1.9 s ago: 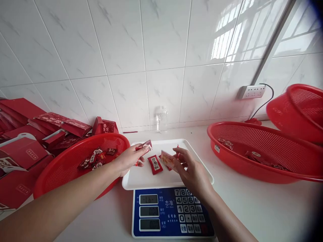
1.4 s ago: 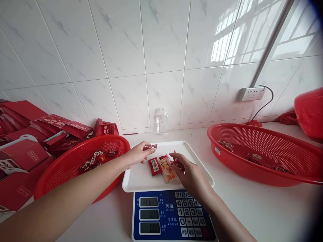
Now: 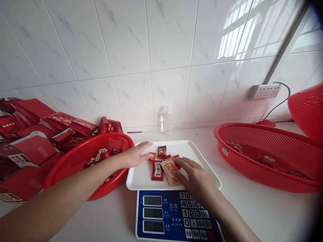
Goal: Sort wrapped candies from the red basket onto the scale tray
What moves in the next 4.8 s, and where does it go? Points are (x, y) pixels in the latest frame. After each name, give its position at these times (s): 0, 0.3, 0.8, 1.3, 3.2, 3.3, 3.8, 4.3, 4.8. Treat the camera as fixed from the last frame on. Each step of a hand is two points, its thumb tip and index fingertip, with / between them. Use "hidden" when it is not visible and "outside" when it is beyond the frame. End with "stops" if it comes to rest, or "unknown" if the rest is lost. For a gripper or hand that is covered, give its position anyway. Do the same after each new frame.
bright red candy with yellow lettering: hidden hidden hidden hidden hidden hidden (117, 144) (150, 144) (151, 150)
maroon packet with white label: hidden hidden hidden hidden hidden hidden (106, 157) (145, 162) (146, 166)
left hand: (151, 154)/(153, 144) (116, 154)/(116, 150) (112, 166)/(111, 164) (121, 165)/(122, 162) (128, 153)/(127, 151) (128, 153)/(126, 152) (120, 145)/(118, 148) (157, 147)/(154, 150) (153, 154)/(158, 148)
right hand: (176, 169)/(172, 161) (174, 168)/(170, 161) (173, 168)/(170, 162) (174, 168)/(170, 162) (173, 169)/(168, 164) (173, 169)/(168, 164) (176, 167)/(170, 163) (181, 161)/(176, 159) (182, 161)/(177, 159)

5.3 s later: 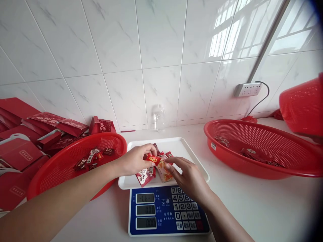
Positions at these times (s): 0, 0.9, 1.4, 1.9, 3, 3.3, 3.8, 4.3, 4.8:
orange and cream snack packet: (165, 172) (165, 172) (165, 172) (166, 171) (159, 168) (161, 168) (161, 172) (153, 166) (153, 166)
bright red candy with yellow lettering: (153, 159) (167, 164) (170, 158) (188, 146) (186, 148) (186, 148) (185, 149) (184, 165) (153, 205)
maroon packet with white label: (143, 177) (157, 160) (164, 156) (177, 147) (176, 151) (175, 151) (175, 151) (169, 160) (143, 199)
left hand: (153, 163)/(155, 158) (156, 143)/(162, 137) (165, 136)/(168, 136) (166, 178)/(167, 163) (163, 169)/(156, 149) (168, 160)/(158, 147) (173, 163)/(166, 151) (181, 192)/(181, 160) (167, 203)/(167, 187)
right hand: (167, 162)/(163, 164) (173, 162)/(173, 172) (178, 158)/(176, 166) (195, 150)/(191, 155) (193, 151)/(188, 159) (192, 151)/(188, 159) (192, 151)/(187, 159) (190, 168)/(187, 175) (161, 202)/(160, 208)

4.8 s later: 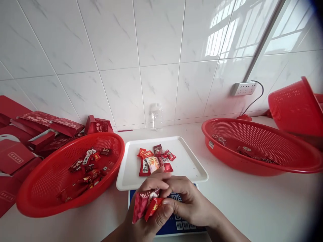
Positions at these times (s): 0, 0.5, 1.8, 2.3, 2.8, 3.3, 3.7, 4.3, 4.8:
bright red candy with yellow lettering: (153, 208) (124, 178) (114, 179) (113, 179) (114, 180) (114, 180) (117, 179) (119, 181) (120, 181)
maroon packet with white label: (143, 202) (112, 175) (99, 176) (98, 176) (98, 177) (99, 176) (103, 175) (105, 177) (106, 177)
left hand: (167, 205)/(167, 188) (121, 168)/(130, 177) (103, 168)/(120, 177) (103, 168)/(120, 177) (104, 169)/(120, 178) (105, 170)/(122, 178) (113, 169)/(123, 176) (116, 170)/(124, 179) (117, 170)/(125, 180)
right hand: (162, 205)/(161, 210) (165, 166)/(166, 172) (150, 158)/(147, 160) (144, 153)/(137, 154) (142, 153)/(138, 157) (146, 153)/(140, 158) (160, 151)/(156, 153) (171, 157)/(166, 154) (173, 156)/(166, 156)

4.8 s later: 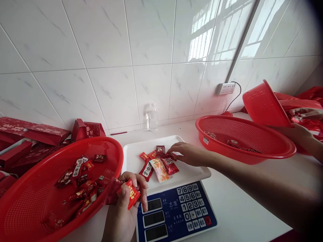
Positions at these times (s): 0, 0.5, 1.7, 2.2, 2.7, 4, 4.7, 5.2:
orange and cream snack packet: (160, 170) (160, 170) (160, 170) (160, 174) (161, 177) (162, 170) stops
crimson candy packet with white print: (171, 166) (171, 166) (172, 169) hidden hidden (176, 168) (168, 160) (198, 137)
left hand: (127, 181)/(134, 190) (127, 181)/(134, 190) (129, 181)/(136, 190) (129, 181)/(136, 190) (130, 181)/(137, 190) (132, 183)/(139, 192) (133, 182)/(138, 190) (135, 183)/(138, 190)
right hand: (175, 156)/(167, 156) (169, 153)/(158, 152) (166, 156)/(156, 157) (159, 173)/(151, 169) (156, 182)/(146, 169) (178, 170)/(167, 154) (173, 159)/(163, 152) (203, 137)/(192, 131)

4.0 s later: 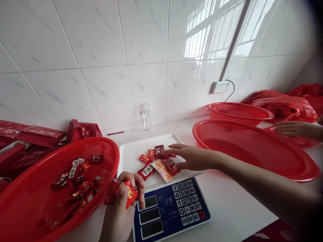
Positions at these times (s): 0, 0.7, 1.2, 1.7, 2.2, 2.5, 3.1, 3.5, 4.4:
orange and cream snack packet: (164, 170) (164, 170) (164, 170) (164, 170) (164, 170) (164, 170) (164, 170) (164, 170) (154, 166)
small dark red square packet: (159, 151) (159, 151) (159, 151) (159, 151) (153, 152) (161, 148) (204, 136) (210, 140) hidden
crimson candy packet with white print: (172, 165) (163, 158) (191, 134) (205, 139) (227, 147) (227, 147) hidden hidden hidden
maroon packet with white label: (113, 191) (111, 191) (112, 191) (114, 180) stops
left hand: (125, 182)/(133, 190) (126, 181)/(132, 188) (128, 181)/(132, 188) (129, 174)/(128, 171) (131, 173)/(128, 175) (132, 174)/(130, 176) (130, 172)/(130, 176) stops
right hand: (173, 167)/(162, 152) (169, 157)/(158, 151) (196, 135)/(186, 130) (177, 146)/(169, 141) (158, 154)/(147, 150) (165, 150)/(156, 146) (206, 136)/(202, 137) (211, 138)/(209, 142) (153, 176)/(151, 165)

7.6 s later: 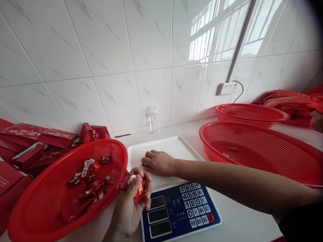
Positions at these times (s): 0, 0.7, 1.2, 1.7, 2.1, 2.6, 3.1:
bright red candy with yellow lettering: (140, 192) (142, 193) (142, 192) (142, 192) (142, 192) (143, 188) (145, 184)
maroon packet with white label: (128, 181) (129, 182) (129, 182) (130, 181) (129, 181) (133, 186) (132, 181)
left hand: (142, 173)/(142, 177) (144, 174)/(144, 179) (145, 174)/(144, 179) (144, 174)/(144, 179) (145, 174)/(144, 179) (158, 185)/(145, 167) (135, 168)/(145, 162)
right hand: (144, 168)/(144, 166) (197, 137)/(198, 141) (218, 145)/(220, 152) (218, 146)/(222, 152) (215, 143)/(215, 146) (142, 193)/(138, 184) (151, 169)/(154, 179)

